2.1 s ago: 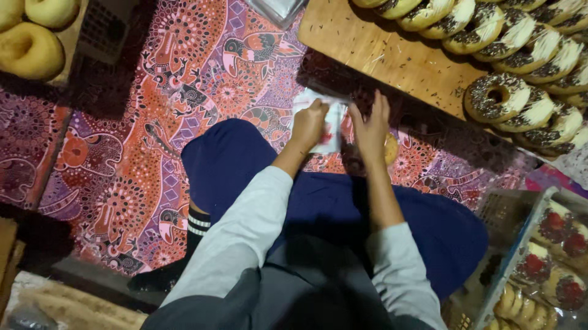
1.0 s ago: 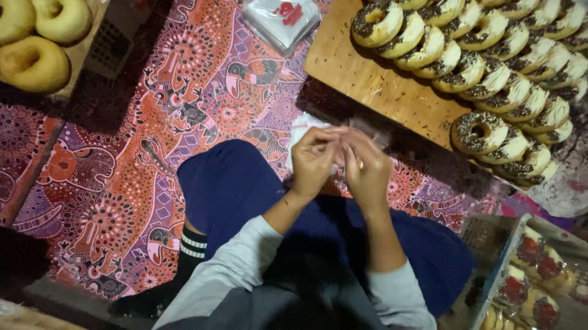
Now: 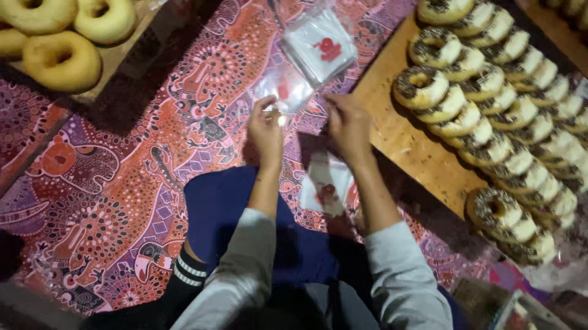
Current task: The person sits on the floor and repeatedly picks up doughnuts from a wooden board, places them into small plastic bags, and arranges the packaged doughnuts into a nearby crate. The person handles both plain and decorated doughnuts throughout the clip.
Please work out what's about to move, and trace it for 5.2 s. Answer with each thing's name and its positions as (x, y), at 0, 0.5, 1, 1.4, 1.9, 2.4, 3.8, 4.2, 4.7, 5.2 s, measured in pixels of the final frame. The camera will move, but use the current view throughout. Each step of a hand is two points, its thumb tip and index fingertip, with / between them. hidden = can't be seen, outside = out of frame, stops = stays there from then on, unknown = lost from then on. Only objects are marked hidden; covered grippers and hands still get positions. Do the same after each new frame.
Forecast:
chocolate and cream doughnut: (420, 88) (420, 88) (420, 88) (420, 88) (420, 88) (420, 88) (344, 172) (284, 271) (260, 293) (263, 289)
clear plastic bag with red logo: (283, 92) (270, 103) (306, 170) (328, 198) (362, 214) (347, 147) (343, 169) (284, 257) (261, 277) (262, 268)
left hand: (277, 112)/(273, 99) (248, 109)/(240, 94) (299, 142)/(299, 137) (322, 179)/(326, 173) (362, 184)/(364, 180) (334, 125)/(329, 114) (356, 213)/(358, 205) (270, 257)/(278, 247) (254, 241)/(259, 234) (244, 253)/(250, 242)
right hand: (329, 107)/(327, 98) (291, 116)/(290, 117) (333, 159)/(326, 147) (346, 188)/(345, 178) (376, 220)/(378, 199) (380, 157)/(375, 153) (354, 195)/(371, 168) (297, 258)/(302, 245) (270, 279)/(263, 270) (320, 224)/(321, 215)

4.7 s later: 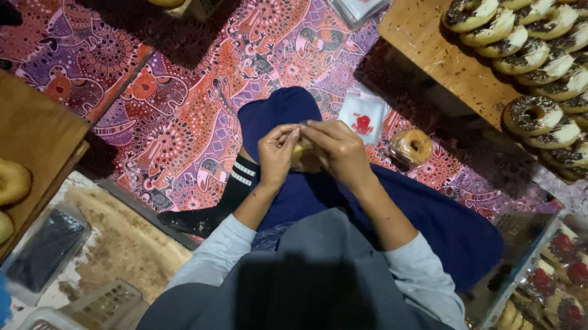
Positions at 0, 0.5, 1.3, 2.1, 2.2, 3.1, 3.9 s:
chocolate and cream doughnut: (303, 154) (305, 149) (325, 154) (278, 138) (283, 140) (314, 102) (415, 136)
clear plastic bag with red logo: (303, 152) (305, 145) (322, 151) (277, 136) (282, 138) (310, 106) (412, 137)
left hand: (297, 130)/(301, 126) (289, 127)/(295, 121) (301, 134)/(307, 128) (266, 129)/(260, 115) (273, 138)/(263, 126) (286, 117)/(285, 125) (402, 134)/(399, 132)
right hand: (311, 139)/(306, 125) (358, 129)/(360, 121) (373, 134)/(375, 118) (346, 139)/(347, 129) (334, 143)/(336, 132) (338, 111)/(341, 127) (432, 135)/(424, 133)

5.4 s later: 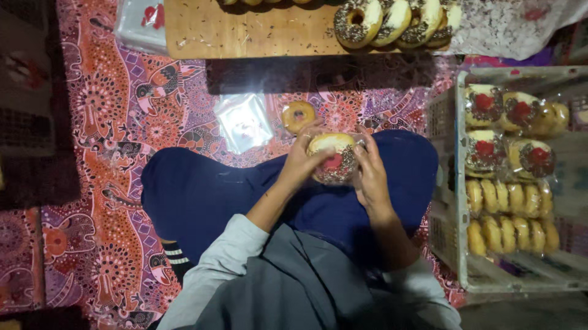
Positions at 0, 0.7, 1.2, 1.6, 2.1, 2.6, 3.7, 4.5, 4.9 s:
chocolate and cream doughnut: (333, 160) (407, 133) (437, 139) outside (579, 95) outside hidden hidden hidden
clear plastic bag with red logo: (333, 160) (407, 133) (437, 139) outside (579, 95) outside hidden hidden hidden
bagged doughnut: (333, 157) (308, 131) (423, 128) outside (583, 92) outside hidden hidden hidden
bagged doughnut: (298, 116) (298, 116) (298, 116) (298, 116) (301, 114) (388, 118) (563, 107) (584, 92) (580, 92)
left hand: (330, 147)/(327, 134) (280, 116)/(282, 102) (437, 142)/(405, 92) (393, 153)/(388, 125) (295, 140)/(297, 99) (353, 103)/(385, 114) (240, 122)/(236, 111) (243, 112)/(242, 110) (241, 113)/(241, 108)
right hand: (357, 145)/(357, 125) (427, 126)/(417, 111) (430, 133)/(419, 118) outside (543, 89)/(548, 87) (509, 115)/(520, 95) (563, 104)/(575, 108) (276, 120)/(276, 110) (554, 75)/(577, 66)

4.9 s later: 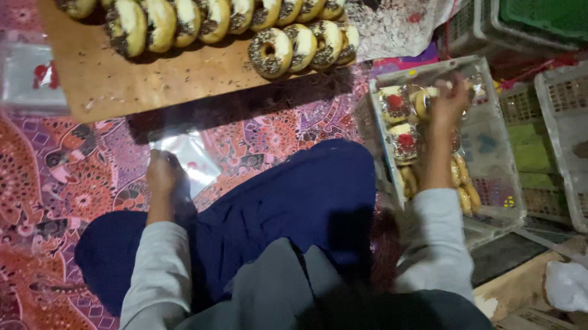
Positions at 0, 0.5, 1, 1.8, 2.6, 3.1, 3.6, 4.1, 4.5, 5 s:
clear plastic bag with red logo: (187, 162) (179, 161) (178, 162) (178, 168) (189, 157) (198, 160) (202, 169) (191, 154) (197, 160) (179, 167)
left hand: (172, 159)/(171, 154) (167, 161)/(164, 155) (164, 162)/(162, 157) (166, 161)/(164, 163) (177, 157)/(173, 158) (215, 158)/(215, 149) (195, 162)/(193, 159) (187, 149)/(171, 141) (196, 160)/(195, 151) (164, 160)/(161, 157)
right hand: (436, 79)/(450, 69) (452, 85)/(474, 87) (456, 94)/(460, 95) (477, 95)/(465, 99) (430, 109)/(439, 94) (241, 144)/(237, 122) (212, 141)/(209, 138) (200, 144)/(197, 140) (196, 154)/(185, 137) (184, 163)/(176, 155)

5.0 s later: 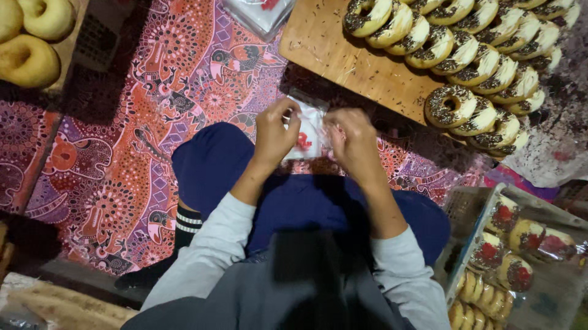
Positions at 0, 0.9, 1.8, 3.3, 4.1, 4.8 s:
chocolate and cream doughnut: (367, 14) (367, 14) (319, 83) (220, 190) (235, 188) (239, 163)
clear plastic bag with red logo: (311, 131) (314, 100) (274, 71) (228, 185) (238, 181) (240, 163)
left hand: (298, 115)/(298, 112) (301, 97)/(313, 78) (245, 53)/(258, 41) (214, 169)/(217, 161) (195, 168)/(208, 155) (217, 174)/(217, 180)
right hand: (326, 133)/(326, 123) (301, 103)/(306, 64) (313, 102)/(338, 60) (218, 177)/(210, 168) (255, 175)/(250, 166) (265, 164)/(270, 166)

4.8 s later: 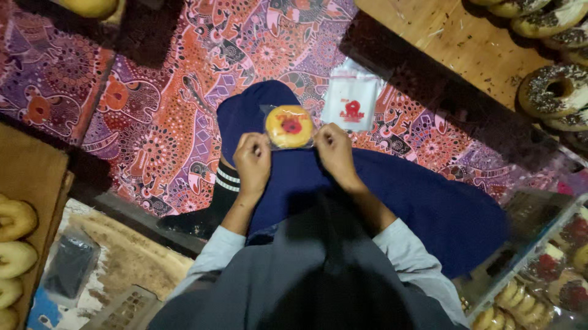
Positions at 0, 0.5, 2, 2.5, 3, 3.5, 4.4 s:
chocolate and cream doughnut: (289, 126) (395, 128) hidden hidden (397, 134) stops
clear plastic bag with red logo: (289, 126) (395, 129) hidden hidden (397, 134) stops
chocolate and cream doughnut: outside outside outside outside outside outside (387, 71)
clear plastic bag with red logo: (352, 102) (351, 104) (386, 108) (398, 81) (380, 49) (349, 13) (340, 27)
left hand: (267, 135)/(267, 141) (343, 98)/(347, 83) (382, 95)/(381, 92) (399, 117)/(384, 80) (376, 14)/(371, 7) (332, 2)/outside (309, 9)/outside
right hand: (316, 131)/(320, 134) (412, 115)/(426, 106) (398, 113)/(393, 96) (389, 99)/(416, 67) (427, 61)/(425, 52) (448, 32)/outside (370, 99)/(407, 62)

